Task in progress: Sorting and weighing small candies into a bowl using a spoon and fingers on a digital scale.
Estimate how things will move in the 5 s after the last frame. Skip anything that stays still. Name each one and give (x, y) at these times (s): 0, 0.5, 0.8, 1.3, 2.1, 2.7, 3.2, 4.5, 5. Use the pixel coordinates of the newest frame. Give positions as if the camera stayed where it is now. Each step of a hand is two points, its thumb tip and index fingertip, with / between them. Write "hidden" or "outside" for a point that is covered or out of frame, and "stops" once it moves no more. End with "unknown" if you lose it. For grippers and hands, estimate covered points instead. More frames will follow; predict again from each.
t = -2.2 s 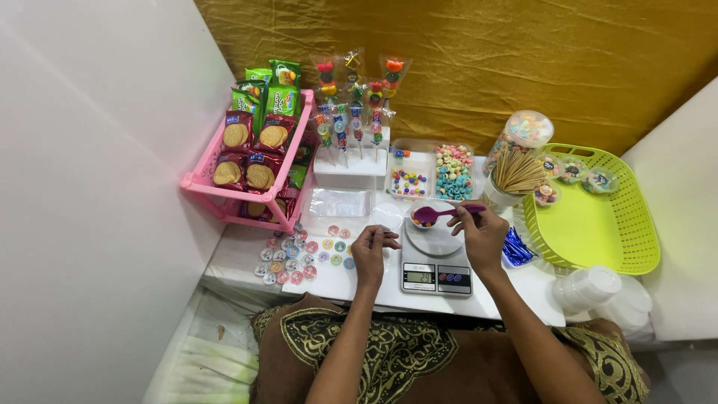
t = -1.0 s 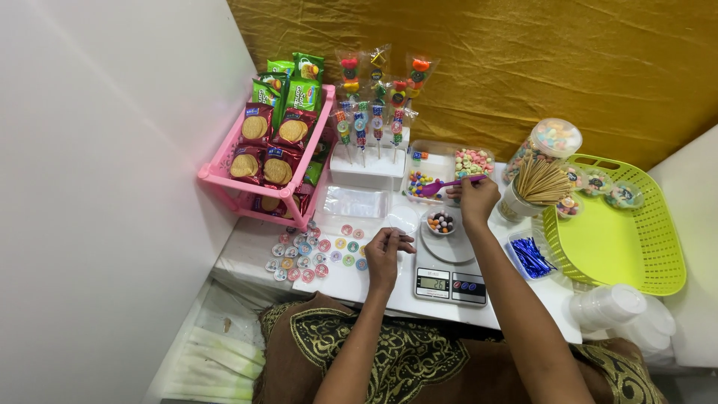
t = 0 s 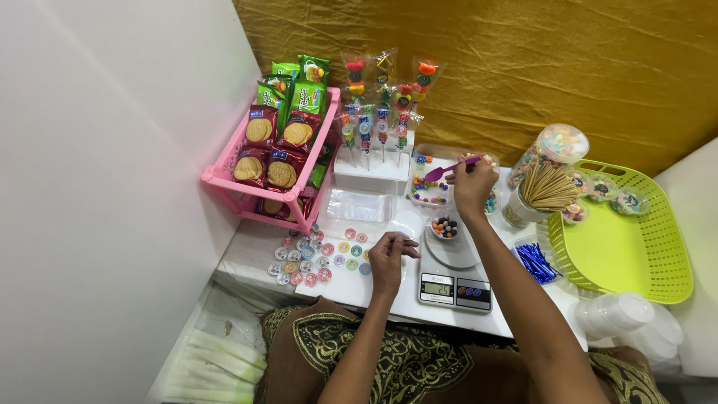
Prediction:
purple plastic spoon: (449, 169) (439, 171) (435, 170) (432, 169) (427, 167) (433, 172) (443, 178) (476, 202) (474, 229)
right hand: (454, 163)/(456, 166) (449, 163)/(447, 167) (442, 161)/(441, 166) (438, 156)/(437, 163) (430, 155)/(435, 163) (441, 157)/(441, 163) (446, 171)/(447, 175) (498, 195)/(495, 198) (489, 224)/(484, 228)

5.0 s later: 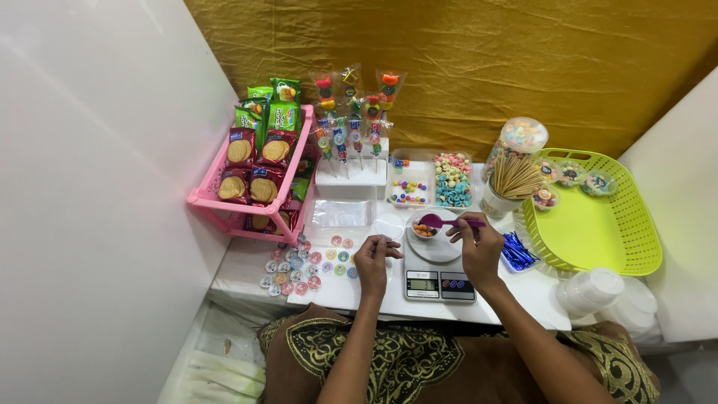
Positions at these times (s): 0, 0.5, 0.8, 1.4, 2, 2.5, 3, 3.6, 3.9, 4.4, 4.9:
purple plastic spoon: (448, 222) (438, 187) (433, 184) (423, 180) (428, 176) (430, 180) (423, 186) (418, 190) (423, 187) (453, 212) (433, 185)
right hand: (461, 216)/(456, 219) (438, 176)/(437, 179) (415, 176)/(415, 171) (415, 163)/(420, 172) (446, 161)/(441, 166) (444, 164)/(438, 171) (428, 172)/(423, 178) (440, 181)/(431, 182) (449, 182)/(440, 182) (474, 207)/(463, 208) (447, 176)/(434, 181)

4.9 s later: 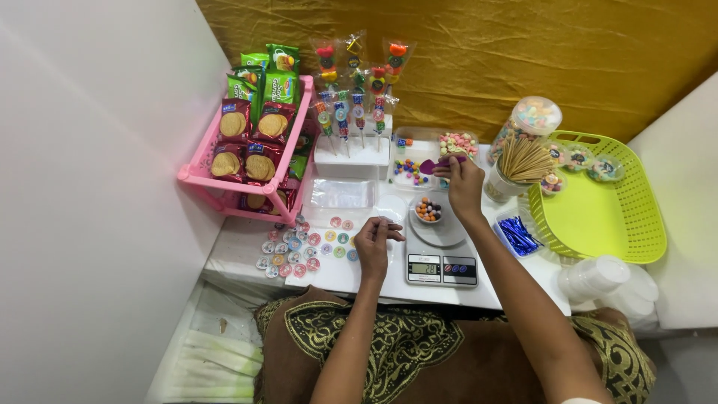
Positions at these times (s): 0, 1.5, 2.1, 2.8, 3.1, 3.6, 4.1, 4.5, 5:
purple plastic spoon: (439, 165) (427, 169) (419, 154) (420, 164) (422, 169) (427, 169) (418, 166) (418, 167) (409, 165)
right hand: (454, 156)/(441, 160) (447, 158)/(441, 163) (431, 142)/(424, 147) (443, 152)/(431, 155) (443, 153)/(432, 158) (445, 154)/(434, 161) (433, 153)/(422, 160) (440, 154)/(428, 158) (414, 151)/(407, 158)

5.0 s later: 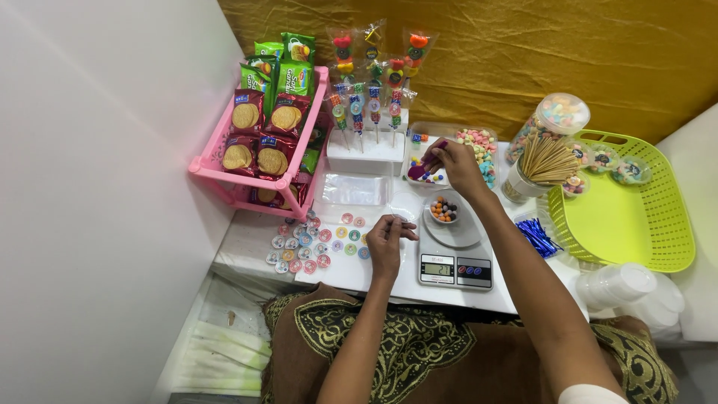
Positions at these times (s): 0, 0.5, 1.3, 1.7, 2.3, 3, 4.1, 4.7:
purple plastic spoon: (427, 162) (440, 159) (438, 165) (438, 164) (445, 163) (469, 200) (463, 166) (441, 155)
right hand: (433, 148)/(425, 154) (453, 143)/(441, 152) (463, 151)/(450, 155) (464, 151)/(452, 155) (474, 149)/(462, 152) (485, 193)/(471, 197) (484, 156)/(468, 159) (457, 145)/(443, 149)

